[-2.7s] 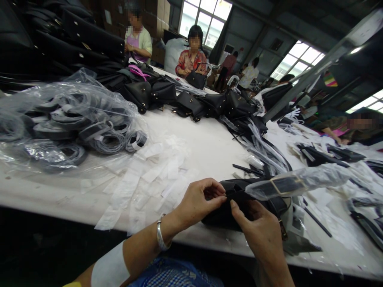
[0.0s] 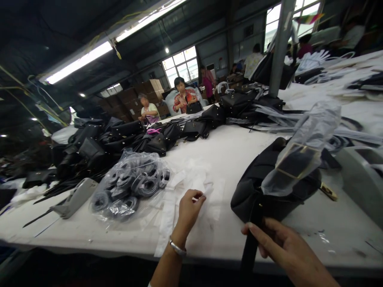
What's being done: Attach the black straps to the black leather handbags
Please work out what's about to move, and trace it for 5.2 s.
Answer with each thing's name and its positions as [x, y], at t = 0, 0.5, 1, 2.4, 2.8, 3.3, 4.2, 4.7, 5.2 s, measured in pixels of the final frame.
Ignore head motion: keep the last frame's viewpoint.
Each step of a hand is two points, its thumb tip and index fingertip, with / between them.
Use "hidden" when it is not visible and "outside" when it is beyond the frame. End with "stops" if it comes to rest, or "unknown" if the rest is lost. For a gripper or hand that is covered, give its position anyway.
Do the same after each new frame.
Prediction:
black leather handbag with wrapped handle: [274, 183] [271, 186] [267, 184] [261, 183] stops
clear plastic strap sleeve: [211, 201] [212, 210] [214, 230] [200, 256] [202, 256] [200, 254] [203, 251] [204, 253] [218, 235]
left hand: [204, 198]/[204, 197] [210, 204]/[206, 196] [220, 218]/[218, 220] [209, 244]/[206, 242] [210, 240]/[207, 239] [207, 241]/[205, 239] [209, 235]/[206, 235] [209, 236]/[207, 237] [222, 221]/[221, 224]
right hand: [248, 225]/[247, 234] [233, 219]/[234, 230] [233, 221]/[240, 239] [229, 212]/[224, 212] [235, 212]/[231, 218] [234, 212]/[237, 233] [237, 211]/[233, 218] [234, 213]/[230, 215] [238, 214]/[233, 214]

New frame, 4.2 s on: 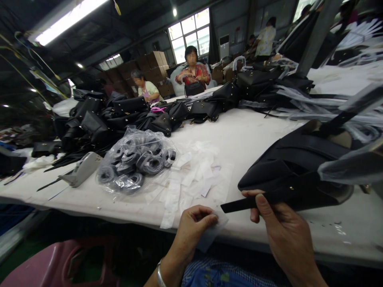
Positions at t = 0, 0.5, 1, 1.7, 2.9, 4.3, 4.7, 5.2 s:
black leather handbag with wrapped handle: [296, 170] [292, 170] [291, 169] [299, 165] [285, 166] [299, 170] [289, 176] [288, 177]
clear plastic strap sleeve: [212, 230] [212, 231] [229, 217] [251, 204] [258, 196] [259, 209] [258, 201] [259, 199]
left hand: [218, 216]/[215, 215] [219, 217]/[216, 217] [236, 205]/[233, 207] [260, 182]/[262, 189] [252, 203]/[261, 197] [269, 207]/[266, 209] [265, 208]/[257, 203] [268, 208]/[258, 204]
right hand: [256, 197]/[249, 203] [252, 198]/[244, 199] [255, 200]/[246, 198] [263, 195]/[262, 202] [260, 190]/[263, 205] [268, 195]/[271, 218] outside outside

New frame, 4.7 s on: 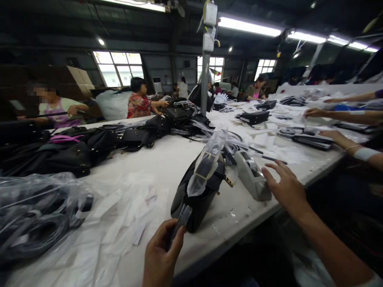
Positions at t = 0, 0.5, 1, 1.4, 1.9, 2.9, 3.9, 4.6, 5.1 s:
black leather handbag with wrapped handle: [197, 190] [197, 191] [196, 190] [197, 187] [195, 184] [194, 185] [197, 199] [198, 194] [201, 193]
clear plastic strap sleeve: [181, 223] [181, 221] [180, 219] [183, 225] [182, 225] [187, 223] [201, 231] hidden hidden
piece of clear tape: hidden hidden [269, 195] [205, 232] [188, 219] [189, 217] hidden hidden hidden
left hand: [185, 228]/[182, 225] [186, 227]/[182, 225] [182, 226]/[180, 226] [183, 227]/[184, 224] [178, 227]/[183, 236] [183, 227]/[188, 244] [186, 229]/[195, 243] [188, 230]/[186, 220] [191, 235]/[191, 237]
right hand: [262, 172]/[260, 168] [270, 165]/[265, 170] [270, 193]/[270, 195] [208, 228]/[206, 236] [187, 221]/[186, 232] [183, 224]/[177, 224] [202, 112]/[201, 125] [201, 124]/[203, 114] [198, 230]/[197, 225]

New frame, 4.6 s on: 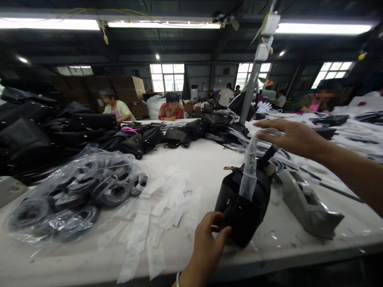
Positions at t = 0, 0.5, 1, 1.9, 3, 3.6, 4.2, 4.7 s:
black leather handbag with wrapped handle: [244, 199] [244, 200] [250, 196] [252, 191] [247, 191] [244, 191] stops
clear plastic strap sleeve: hidden hidden [193, 201] [220, 214] [203, 240] [192, 258] [193, 257] [194, 252]
left hand: [228, 230]/[226, 220] [232, 235]/[232, 237] [199, 191]/[195, 192] [229, 209]/[224, 193] [204, 231]/[198, 223] [195, 252]/[190, 232] [197, 251]/[192, 231] [197, 254]/[191, 233]
right hand: [258, 133]/[259, 124] [241, 233]/[237, 229] [232, 223]/[229, 232] [228, 227]/[231, 244] [224, 224]/[221, 231] [226, 217]/[222, 214] [223, 216]/[221, 214] [226, 213]/[224, 211]

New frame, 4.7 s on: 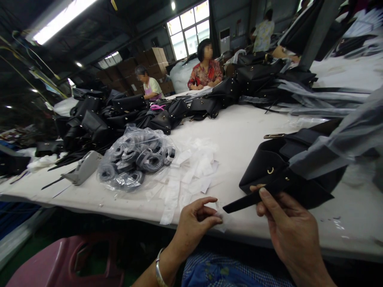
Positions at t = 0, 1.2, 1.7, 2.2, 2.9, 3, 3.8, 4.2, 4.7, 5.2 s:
black leather handbag with wrapped handle: [292, 167] [296, 167] [300, 169] [304, 170] [293, 167] [294, 167] [303, 171] [298, 174] [297, 173] [295, 171]
clear plastic strap sleeve: [219, 218] [255, 200] [262, 198] [270, 196] [256, 211] [256, 211] [268, 199] [267, 196] stops
left hand: [222, 221]/[217, 202] [265, 181]/[255, 174] [334, 144]/[327, 127] unknown
right hand: [260, 190]/[257, 187] [273, 195]/[265, 212] unknown

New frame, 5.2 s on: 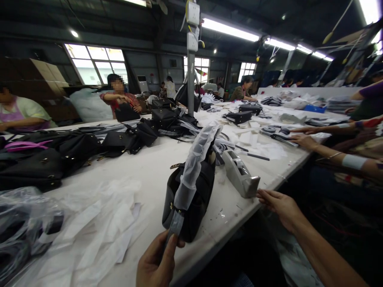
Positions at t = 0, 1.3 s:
clear plastic strap sleeve: [175, 227] [179, 237]
piece of clear tape: [257, 194] [180, 228]
left hand: [177, 236]/[179, 242] [174, 243]/[183, 255]
right hand: [257, 192]/[258, 195] [177, 235]/[174, 235]

